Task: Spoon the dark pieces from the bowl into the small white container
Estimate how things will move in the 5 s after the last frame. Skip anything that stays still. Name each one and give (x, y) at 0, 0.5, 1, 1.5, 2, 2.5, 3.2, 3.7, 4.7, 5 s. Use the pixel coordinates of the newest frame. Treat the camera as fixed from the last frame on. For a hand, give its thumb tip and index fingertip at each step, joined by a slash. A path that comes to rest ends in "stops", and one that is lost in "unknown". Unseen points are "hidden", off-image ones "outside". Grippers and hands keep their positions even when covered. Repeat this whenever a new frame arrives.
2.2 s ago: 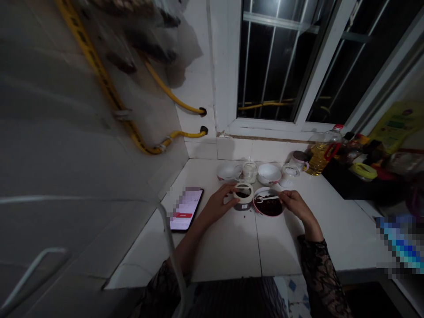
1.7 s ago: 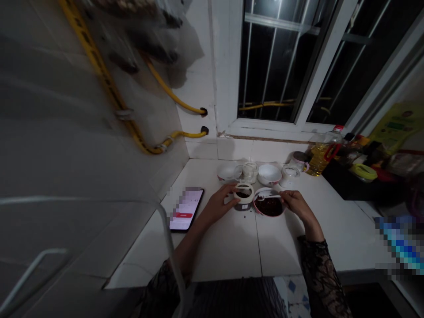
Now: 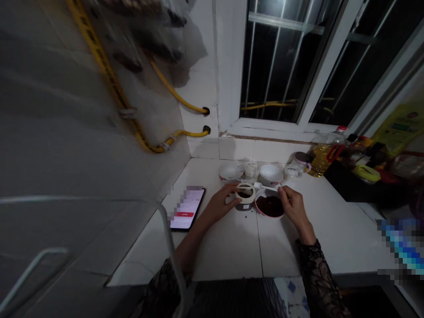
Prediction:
small white plastic spoon: (266, 187) (268, 203) (266, 201) (269, 199) (271, 196) (254, 193) (274, 192) (269, 198) (270, 196) (271, 192)
right hand: (278, 188)/(280, 200) (277, 197)/(278, 207) (273, 194)/(271, 200) (278, 190)/(283, 203) (280, 188)/(284, 200) (263, 192)/(262, 198) (283, 187)/(283, 196) (276, 192)/(277, 202) (279, 188)/(284, 201) (281, 184)/(283, 198)

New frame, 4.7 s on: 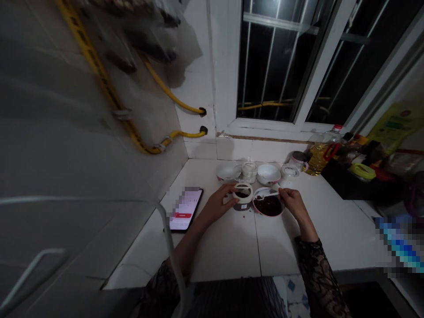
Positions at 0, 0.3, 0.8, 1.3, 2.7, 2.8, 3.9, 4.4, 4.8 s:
small white plastic spoon: (268, 195) (268, 191) (250, 192) (272, 194) (269, 198) (269, 198) (265, 186) (253, 191) (265, 187)
right hand: (276, 187)/(281, 200) (278, 183)/(281, 197) (259, 192)/(258, 197) (280, 187)/(283, 199) (278, 191)/(284, 202) (278, 191)/(284, 202) (277, 179)/(279, 194) (263, 191)/(260, 196) (279, 185)/(276, 196)

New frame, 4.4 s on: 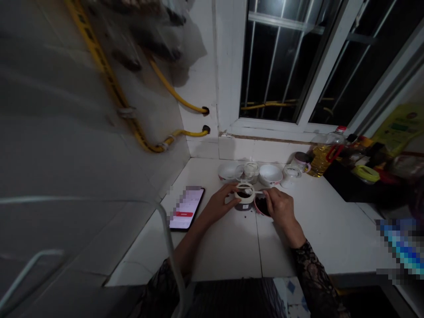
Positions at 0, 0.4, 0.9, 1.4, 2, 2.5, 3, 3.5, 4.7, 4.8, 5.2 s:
small white plastic spoon: (254, 192) (267, 188) (265, 200) (270, 197) (270, 197) (270, 197) (271, 196) (271, 195) (252, 193) (252, 193) (256, 191)
right hand: (264, 192)/(262, 196) (281, 186)/(278, 196) (271, 194)/(271, 204) (279, 190)/(283, 202) (279, 190)/(285, 202) (280, 190)/(286, 202) (280, 189)/(285, 202) (282, 188)/(284, 200) (261, 190)/(261, 198) (259, 192)/(259, 198) (269, 188)/(267, 198)

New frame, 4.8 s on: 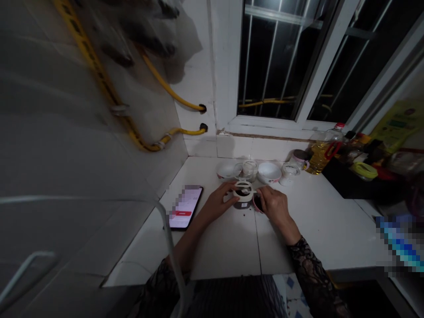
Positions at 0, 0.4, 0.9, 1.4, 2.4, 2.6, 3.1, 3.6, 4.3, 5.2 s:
small white plastic spoon: (251, 192) (255, 189) (274, 194) (269, 199) (271, 194) (271, 195) (252, 192) (267, 187) (267, 200) (270, 195)
right hand: (258, 191)/(259, 197) (268, 187)/(266, 197) (282, 187)/(285, 197) (276, 191)/(280, 203) (280, 186)/(286, 200) (280, 186)/(285, 200) (260, 191)/(259, 197) (279, 184)/(278, 195) (273, 190)/(278, 203) (278, 187)/(284, 199)

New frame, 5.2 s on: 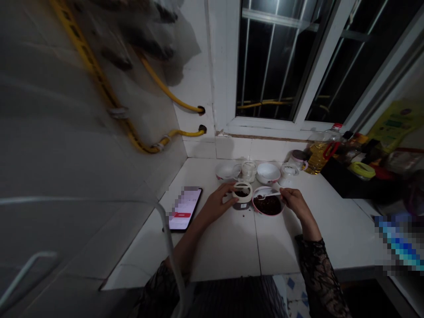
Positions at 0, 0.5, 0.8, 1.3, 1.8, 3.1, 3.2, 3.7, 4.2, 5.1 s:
small white plastic spoon: (269, 195) (269, 194) (270, 195) (252, 193) (267, 189) (268, 195) (268, 195) (269, 195) (271, 191) (264, 187)
right hand: (277, 187)/(282, 199) (277, 187)/(283, 199) (278, 187)/(283, 198) (259, 189)/(258, 198) (278, 185)/(278, 197) (277, 188)/(280, 199) (277, 189)/(281, 199) (278, 188)/(283, 199) (279, 185)/(283, 196) (274, 180)/(277, 194)

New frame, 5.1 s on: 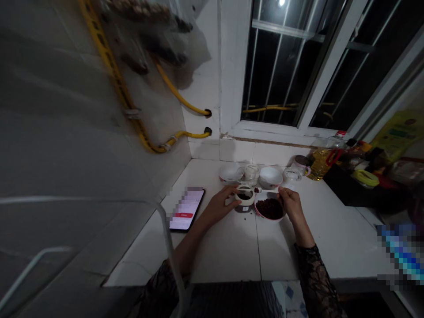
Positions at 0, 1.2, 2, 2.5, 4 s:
small white plastic spoon: (266, 191) (269, 207) (273, 202) (273, 200) (266, 189)
right hand: (278, 184)/(279, 198) (275, 198)/(277, 211) (280, 194)/(288, 206) (280, 193)/(285, 205) (281, 186)/(280, 200)

